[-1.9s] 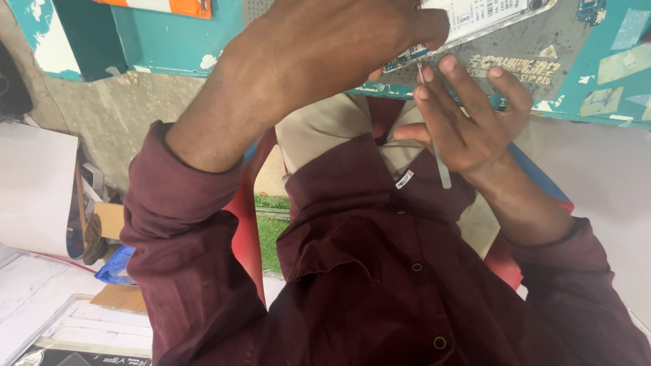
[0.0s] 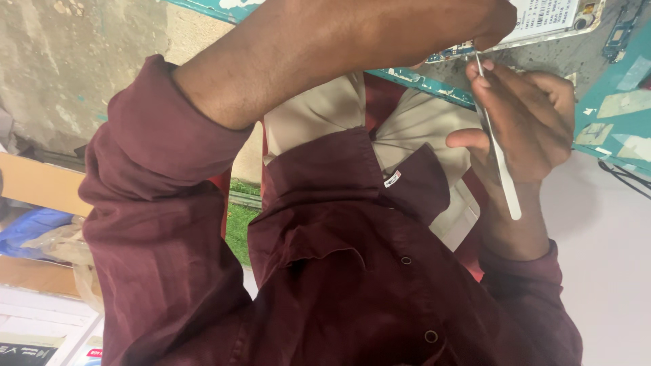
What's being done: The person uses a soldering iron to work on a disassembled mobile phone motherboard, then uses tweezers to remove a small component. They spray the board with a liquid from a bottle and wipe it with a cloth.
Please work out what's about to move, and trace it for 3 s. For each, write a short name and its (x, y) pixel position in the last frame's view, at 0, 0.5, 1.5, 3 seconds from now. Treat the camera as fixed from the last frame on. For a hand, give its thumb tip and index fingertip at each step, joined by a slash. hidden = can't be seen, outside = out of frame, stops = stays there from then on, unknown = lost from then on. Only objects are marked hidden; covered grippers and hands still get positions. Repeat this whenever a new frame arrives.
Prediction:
blue phone motherboard: hidden (449, 55) (458, 53) (463, 26)
metal tweezers: (497, 142) (493, 140) (454, 122) (491, 134)
right hand: (444, 137)/(477, 80) (439, 134)/(474, 79) (422, 128)/(450, 81) (451, 145)/(492, 83)

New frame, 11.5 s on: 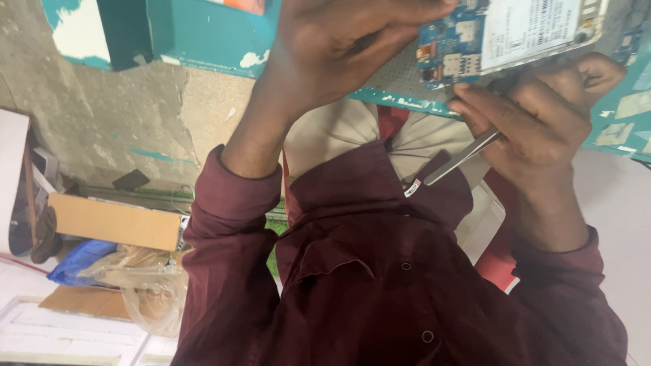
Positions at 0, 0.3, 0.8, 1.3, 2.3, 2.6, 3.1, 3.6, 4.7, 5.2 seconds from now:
blue phone motherboard: (451, 43) (443, 36) (434, 44) (445, 50) (493, 89) (502, 88) (501, 99) (500, 105) (510, 115) (506, 118)
left hand: (425, 24)/outside (415, 32)/(432, 7) (412, 36)/(420, 19) (427, 51)/(436, 34) (461, 107)/(504, 73) (468, 138)/(520, 70) (470, 141)/(524, 68) (466, 142)/(515, 68) (463, 117)/(472, 98) (459, 133)/(464, 116)
right hand: (452, 116)/(464, 96) (566, 85)/(615, 40) outside (596, 90)/outside (485, 124)/(521, 84) (490, 119)/(530, 83) (484, 125)/(550, 65) (481, 127)/(549, 58) (525, 135)/(499, 117) (524, 130)/(504, 139)

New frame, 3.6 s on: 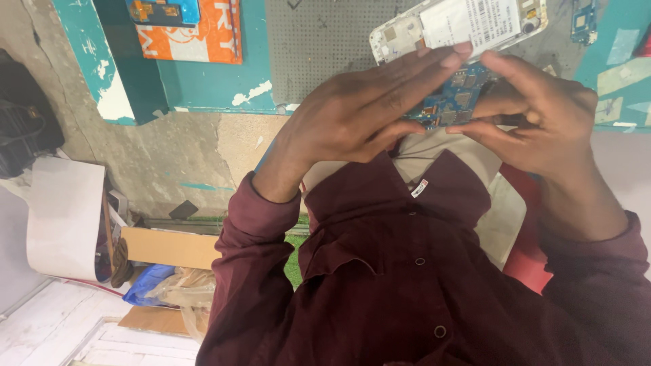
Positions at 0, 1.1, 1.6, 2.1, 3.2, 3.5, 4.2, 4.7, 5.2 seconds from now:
blue phone motherboard: (453, 97) (467, 104) (466, 107) (471, 108) (601, 80) (581, 83) (450, 125) (425, 122) (420, 125)
left hand: (427, 134)/(443, 63) (421, 112)/(424, 94) (420, 128)/(420, 111) (421, 126)/(422, 108) (437, 109)/(444, 91) (437, 101)/(444, 86) (438, 160)/(467, 60) (441, 169)/(457, 72) unknown
right hand: (452, 119)/(488, 47) (483, 120)/(465, 107) (488, 116)/(479, 127) (483, 120)/(478, 127) (596, 101)/(564, 71) (577, 100)/(552, 69) (467, 110)/(460, 108) (483, 116)/(508, 93) unknown

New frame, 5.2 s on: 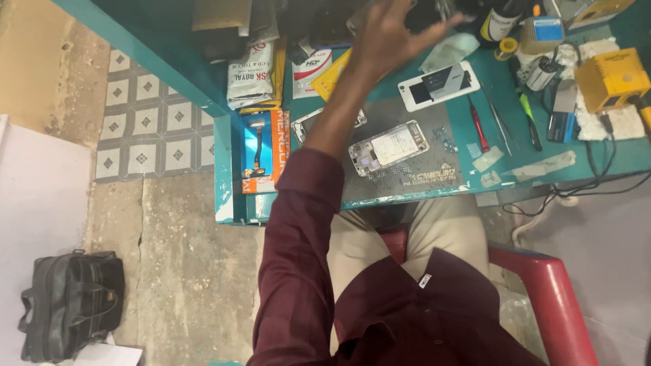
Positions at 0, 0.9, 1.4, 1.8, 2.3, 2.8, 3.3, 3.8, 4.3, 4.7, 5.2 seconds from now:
blue phone motherboard: (388, 183) (389, 192) (386, 190) (376, 182) (373, 176) (375, 178) (375, 179) (374, 179) (375, 180) stops
clear spray bottle: hidden hidden hidden hidden (462, 206) (401, 202) (400, 202) (400, 204) (402, 198) stops
left hand: (456, 35)/outside (399, 217)/(387, 169) (395, 215)/(383, 168) (387, 205)/(376, 162) (377, 200)/(371, 158) (381, 203)/(371, 159) stops
right hand: (530, 31)/outside (383, 2)/outside (393, 24)/outside (447, 74)/(461, 28) (490, 203)/(489, 140) (381, 214)/(388, 170) (379, 210)/(387, 170) (380, 215)/(386, 174) (384, 210)/(391, 166) (380, 210)/(388, 164) (378, 206)/(384, 163)

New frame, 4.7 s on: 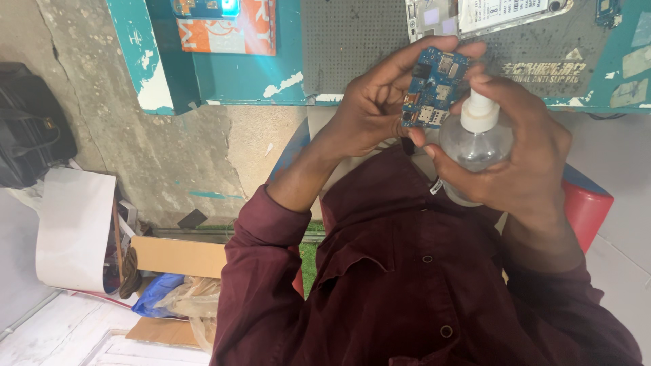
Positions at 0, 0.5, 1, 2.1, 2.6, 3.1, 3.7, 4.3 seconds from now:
clear spray bottle: (475, 143) (472, 138) (473, 137) (476, 137) (478, 136) (485, 133) (474, 146) (465, 156)
left hand: (430, 135)/(442, 46) (429, 136)/(441, 49) (427, 133)/(438, 51) (425, 146)/(440, 60) (424, 139)/(438, 55) (422, 141)/(435, 51) (426, 133)/(440, 47) (428, 137)/(440, 44)
right hand: (427, 143)/(483, 79) (425, 136)/(474, 70) (427, 133)/(475, 71) (434, 134)/(472, 67) (436, 133)/(478, 68) (437, 131)/(488, 71) (429, 149)/(471, 94) (421, 158)/(457, 110)

